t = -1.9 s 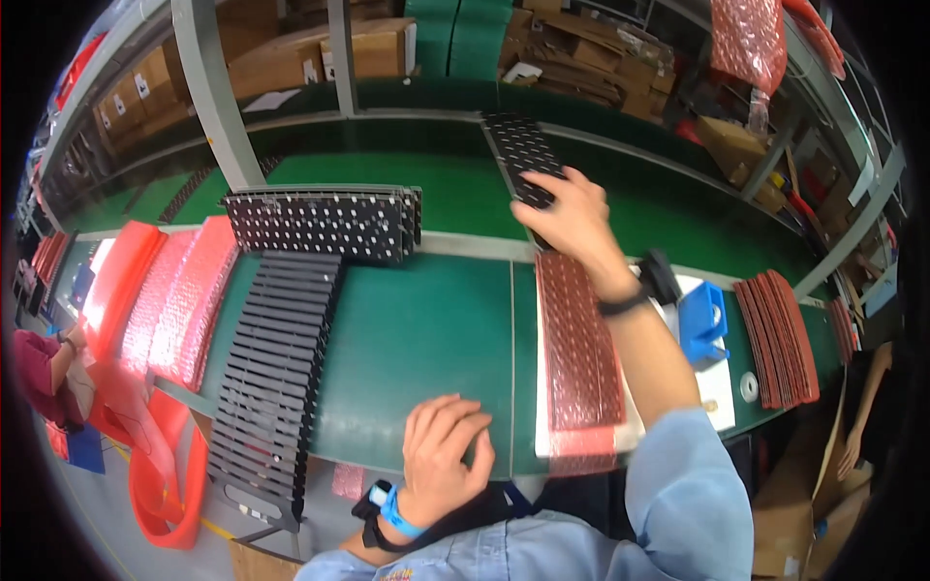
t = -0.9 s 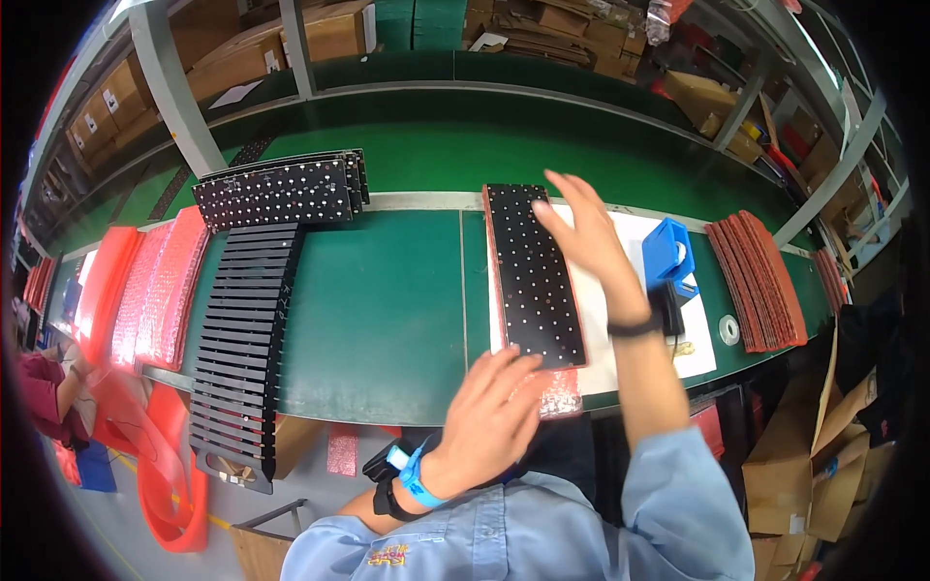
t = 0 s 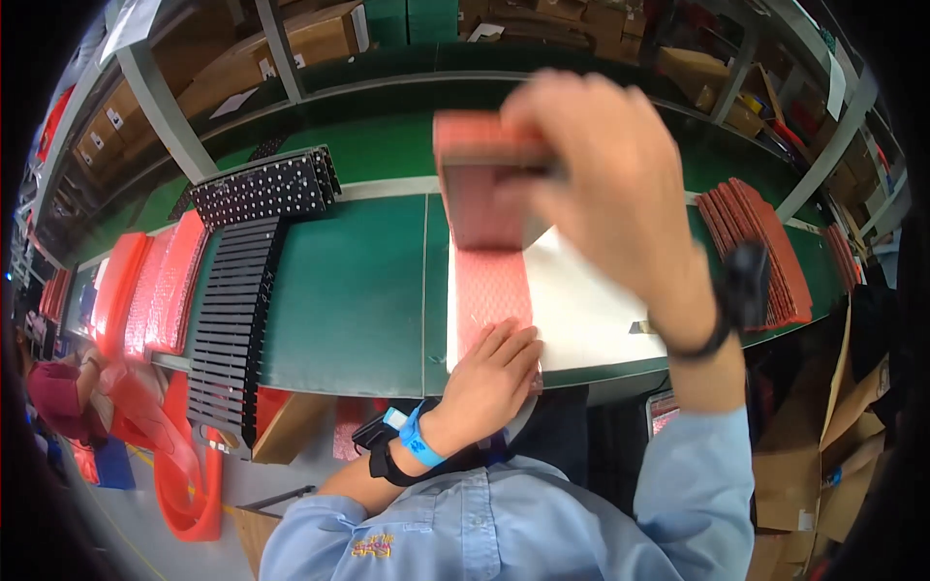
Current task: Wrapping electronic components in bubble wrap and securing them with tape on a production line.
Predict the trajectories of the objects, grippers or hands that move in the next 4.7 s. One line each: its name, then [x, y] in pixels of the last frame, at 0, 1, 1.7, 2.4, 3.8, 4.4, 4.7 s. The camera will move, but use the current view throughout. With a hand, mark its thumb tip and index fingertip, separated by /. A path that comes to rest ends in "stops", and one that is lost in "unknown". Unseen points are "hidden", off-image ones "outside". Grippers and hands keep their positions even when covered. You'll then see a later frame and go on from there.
red bubble-wrapped bundle of boards: [488, 182] [501, 264] [498, 240] [516, 216] [505, 207] [497, 194] [501, 185]
small yellowish utility knife: [642, 328] [670, 351] [565, 353] hidden [663, 347] stops
long red bubble wrap strip: [494, 312] [494, 312] [519, 343] hidden hidden hidden hidden
left hand: [530, 374]/[537, 344] [501, 328]/[523, 301] [501, 422]/[509, 405] [505, 295]/[491, 275] [499, 232]/[472, 236] [493, 239]/[473, 241] [494, 227]/[472, 231]
right hand: [516, 174]/[518, 123] [665, 352]/[667, 342] [570, 362]/[559, 355] [551, 281]/[552, 271] [659, 300]/[661, 307] [512, 244]/[530, 229] [515, 231]/[522, 206]

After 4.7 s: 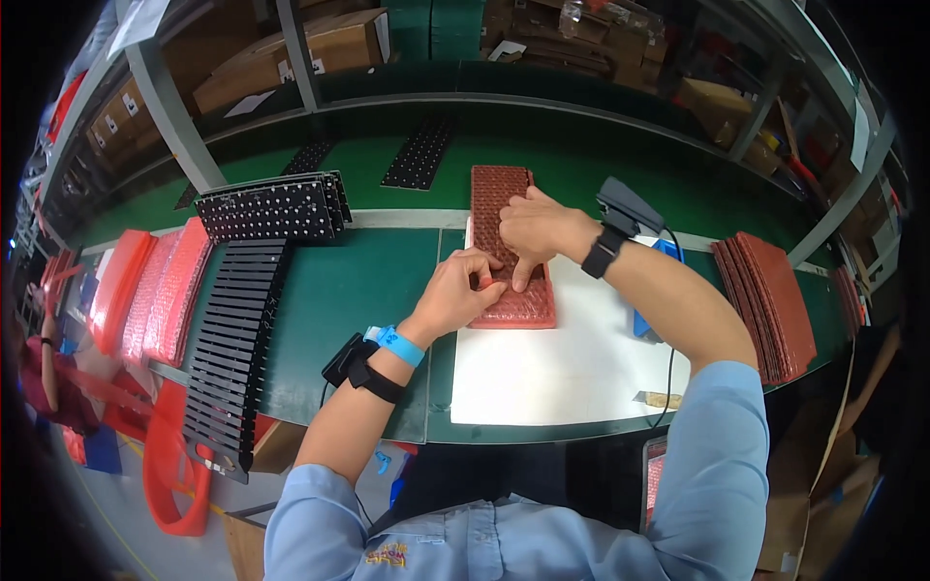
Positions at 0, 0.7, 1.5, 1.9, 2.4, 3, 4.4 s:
red bubble-wrapped bundle of boards: [509, 247] [503, 256] [595, 308] [612, 315] [774, 281] [776, 319] [776, 319]
left hand: [499, 288]/[477, 292] [498, 298]/[483, 298] [596, 424]/[599, 319] [619, 437]/[629, 336] [469, 515]/[487, 465] [428, 495]/[436, 483] [490, 539]/[500, 528]
right hand: [520, 292]/[529, 266] [514, 249]/[537, 249] [616, 342]/[581, 336] [683, 360]/[659, 335] [792, 311]/[799, 302] [571, 492]/[571, 473] [539, 429]/[541, 418]

